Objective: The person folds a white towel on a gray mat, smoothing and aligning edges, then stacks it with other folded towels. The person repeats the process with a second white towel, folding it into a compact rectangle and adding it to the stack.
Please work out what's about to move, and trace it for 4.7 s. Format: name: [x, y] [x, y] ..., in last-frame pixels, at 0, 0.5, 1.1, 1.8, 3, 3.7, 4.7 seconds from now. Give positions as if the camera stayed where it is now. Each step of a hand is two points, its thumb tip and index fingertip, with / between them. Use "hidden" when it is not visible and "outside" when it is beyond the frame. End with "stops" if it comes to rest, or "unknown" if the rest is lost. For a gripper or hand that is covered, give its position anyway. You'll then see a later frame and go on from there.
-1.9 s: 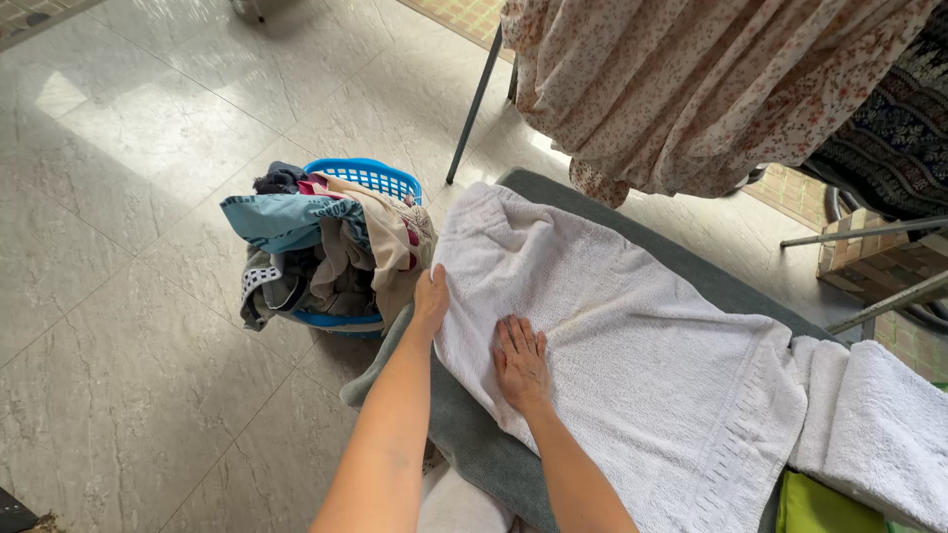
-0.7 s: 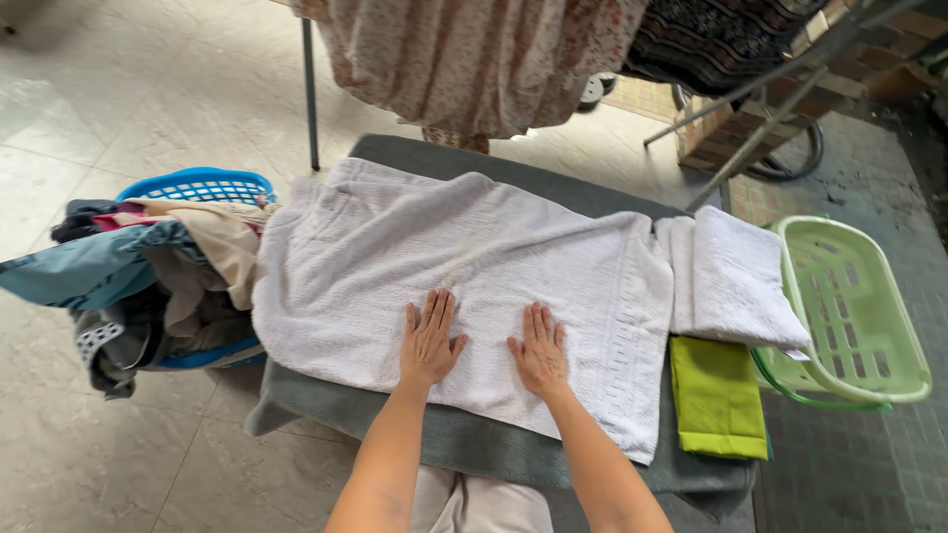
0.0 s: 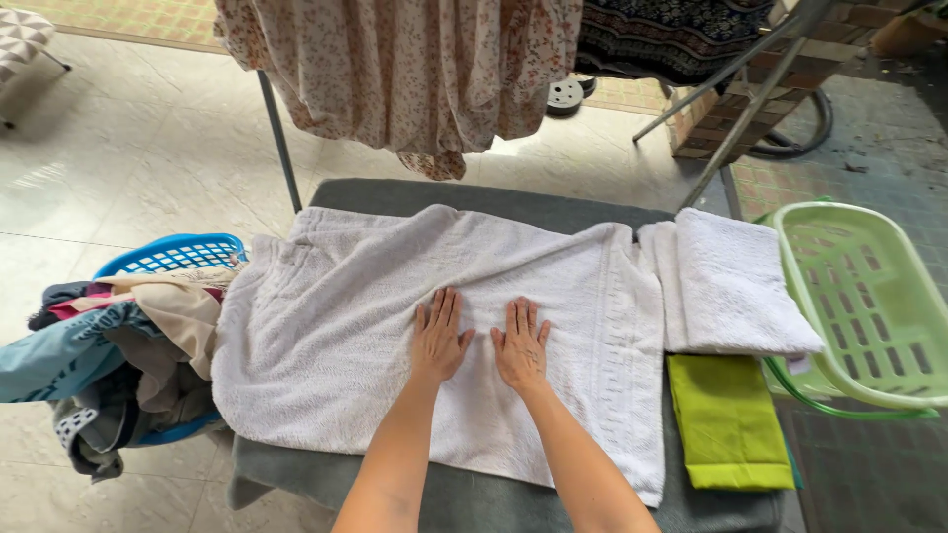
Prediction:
white towel with patterned borders: [444, 348] [443, 334] [437, 333] [430, 313] [438, 328] [427, 329] [479, 354]
left hand: [473, 329]/[456, 294] [399, 257]/[390, 242] [367, 220]/[366, 220] [398, 216]/[383, 192] [550, 452]/[553, 397] [632, 473]/[634, 465] [703, 491]/[708, 478]
right hand: [494, 330]/[513, 303] [460, 293]/[482, 271] [458, 290]/[481, 267] [456, 289]/[478, 260] [608, 333]/[627, 308] [632, 274]/[646, 279] [706, 234]/[709, 232]

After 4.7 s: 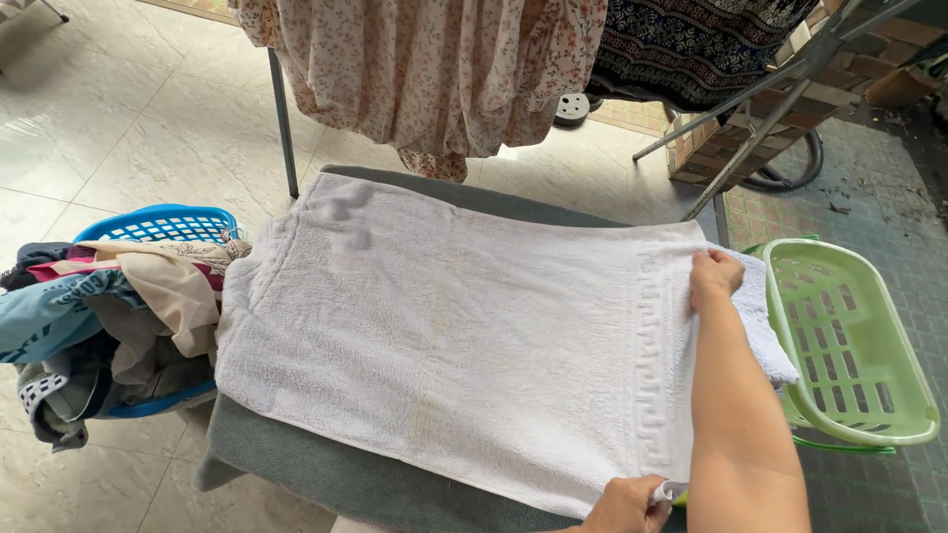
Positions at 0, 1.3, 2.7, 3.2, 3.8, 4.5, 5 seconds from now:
white towel with patterned borders: [459, 348] [438, 346] [413, 338] [404, 331] [407, 328] [410, 320] [402, 323]
left hand: [663, 504]/[669, 492] [546, 461]/[539, 471] [454, 469]/[450, 442] [439, 463]/[432, 431] [474, 378]/[460, 338] [488, 290]/[484, 261] [495, 267]/[489, 237]
right hand: [696, 254]/[699, 252] [660, 252]/[663, 255] [517, 246]/[523, 242] [489, 243]/[492, 238] [479, 253]/[481, 236] [501, 278]/[508, 254] [502, 269]/[521, 246]

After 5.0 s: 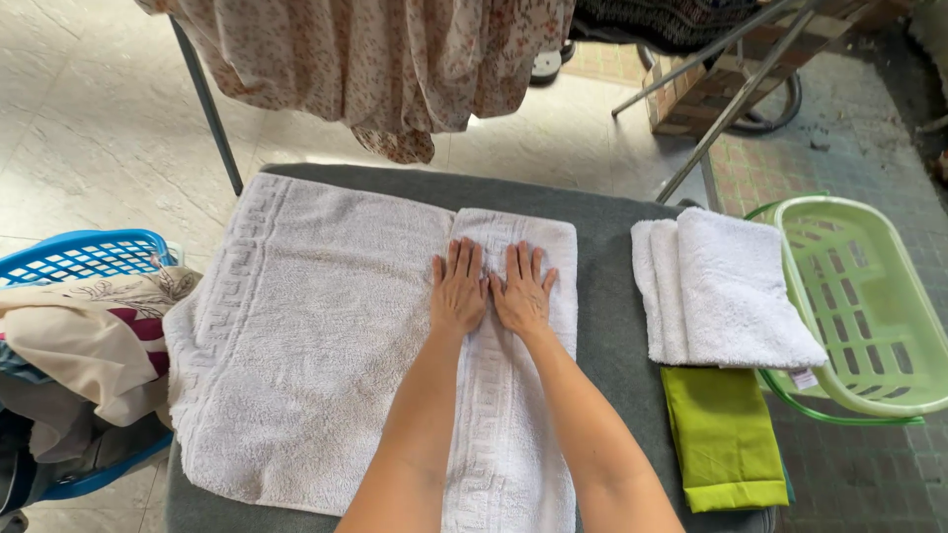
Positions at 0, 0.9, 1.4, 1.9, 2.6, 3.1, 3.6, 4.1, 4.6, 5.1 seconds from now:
white towel with patterned borders: [385, 355] [390, 353] [395, 361] [395, 375] [400, 378] [404, 383] [397, 394] [405, 385] [410, 383] [419, 385]
left hand: [486, 277]/[475, 242] [480, 337]/[475, 301] [482, 416]/[477, 376] [485, 474]/[481, 427] [485, 505]/[484, 448] [407, 481]/[395, 436] [307, 469]/[287, 430] [244, 441]/[195, 411] [226, 404]/[208, 402] [232, 434]/[195, 409]
right hand: [493, 277]/[513, 247] [488, 323]/[509, 293] [492, 397]/[518, 364] [492, 448]/[516, 409] [494, 503]/[518, 457] [417, 501]/[429, 452] [322, 506]/[322, 457] [250, 519]/[259, 451] [252, 463]/[262, 433] [311, 399]/[300, 395]

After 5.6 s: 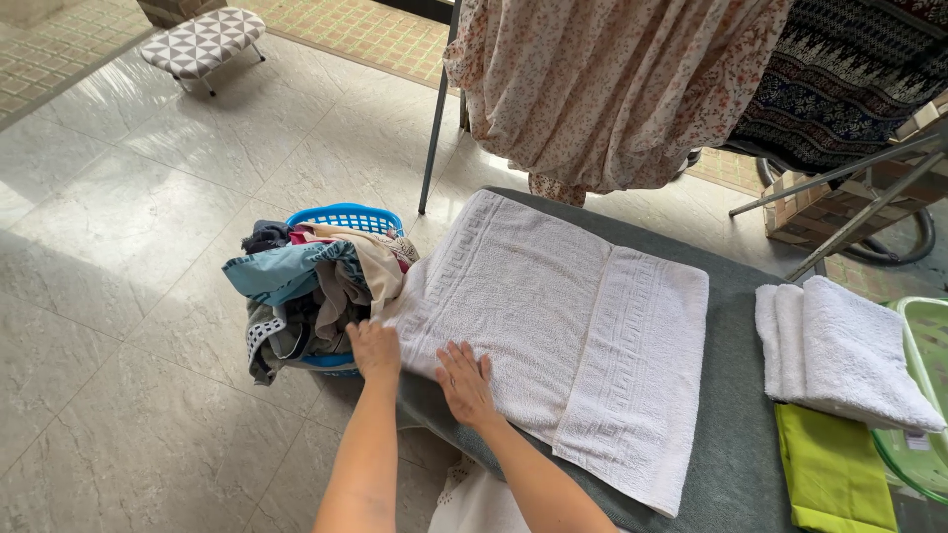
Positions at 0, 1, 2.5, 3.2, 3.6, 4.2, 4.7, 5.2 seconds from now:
left hand: [388, 334]/[386, 333] [598, 415]/[597, 366] [700, 431]/[721, 432] [724, 439]/[739, 432] [724, 477]/[733, 458] [633, 382]/[619, 341] [541, 349]/[522, 315] [473, 331]/[445, 304]
right hand: [439, 371]/[441, 352] [611, 348]/[631, 330] [717, 285]/[721, 287] [736, 285]/[744, 268] [714, 282]/[746, 266] [624, 290]/[645, 276] [548, 296]/[570, 276] [493, 275]/[512, 255]

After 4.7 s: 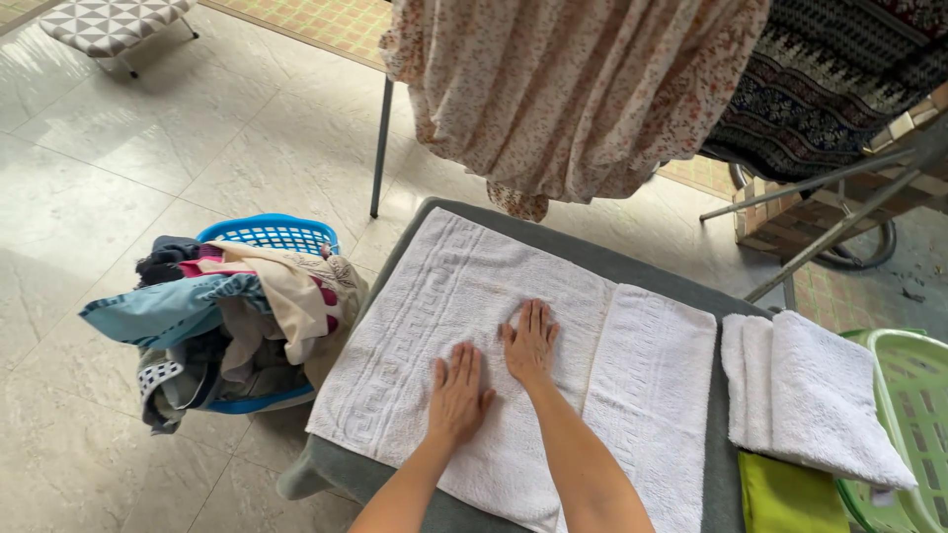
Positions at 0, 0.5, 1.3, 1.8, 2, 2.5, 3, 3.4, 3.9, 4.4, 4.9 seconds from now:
white towel with patterned borders: [521, 378] [527, 364] [516, 334] [528, 334] [515, 346] [528, 352] [540, 378] [571, 385] [582, 395] [585, 392] [591, 393]
left hand: [491, 389]/[472, 349] [414, 369]/[383, 337] [413, 277]/[403, 252] [415, 275]/[377, 254] [411, 279]/[371, 263] [409, 302]/[399, 295] [439, 282]/[440, 284] [475, 284]/[473, 280] [520, 279]/[532, 255] [545, 292]/[545, 293] [588, 315]/[589, 318]
right hand: [505, 324]/[530, 302] [444, 300]/[467, 275] [414, 238]/[439, 220] [424, 231]/[437, 226] [425, 238]/[432, 237] [454, 245]/[459, 248] [442, 311]/[436, 311] [453, 303]/[467, 314] [495, 345]/[518, 335] [478, 369]/[497, 340] [530, 436]/[526, 435]

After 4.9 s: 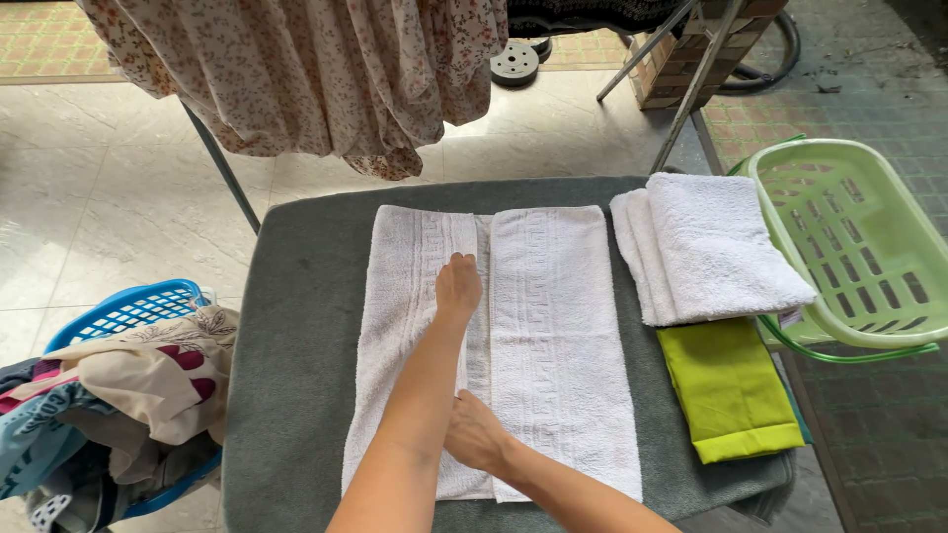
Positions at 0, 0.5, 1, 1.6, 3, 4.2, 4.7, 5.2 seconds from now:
white towel with patterned borders: [492, 348] [488, 348] [493, 348] [492, 340] [503, 349] [504, 359] [504, 366] [502, 366]
left hand: [466, 269]/[471, 270] [484, 275]/[483, 274] [457, 294]/[455, 265] [431, 274]/[420, 233] [436, 353]/[421, 318] [434, 430]/[407, 395] [559, 480]/[536, 421] [639, 501]/[625, 432]
right hand: [436, 425]/[435, 425] [496, 471]/[493, 459] [448, 359]/[457, 324] [438, 264]/[458, 236] [444, 364]/[462, 329] [456, 449]/[464, 404] [543, 402]/[557, 368] [575, 337]/[588, 307]

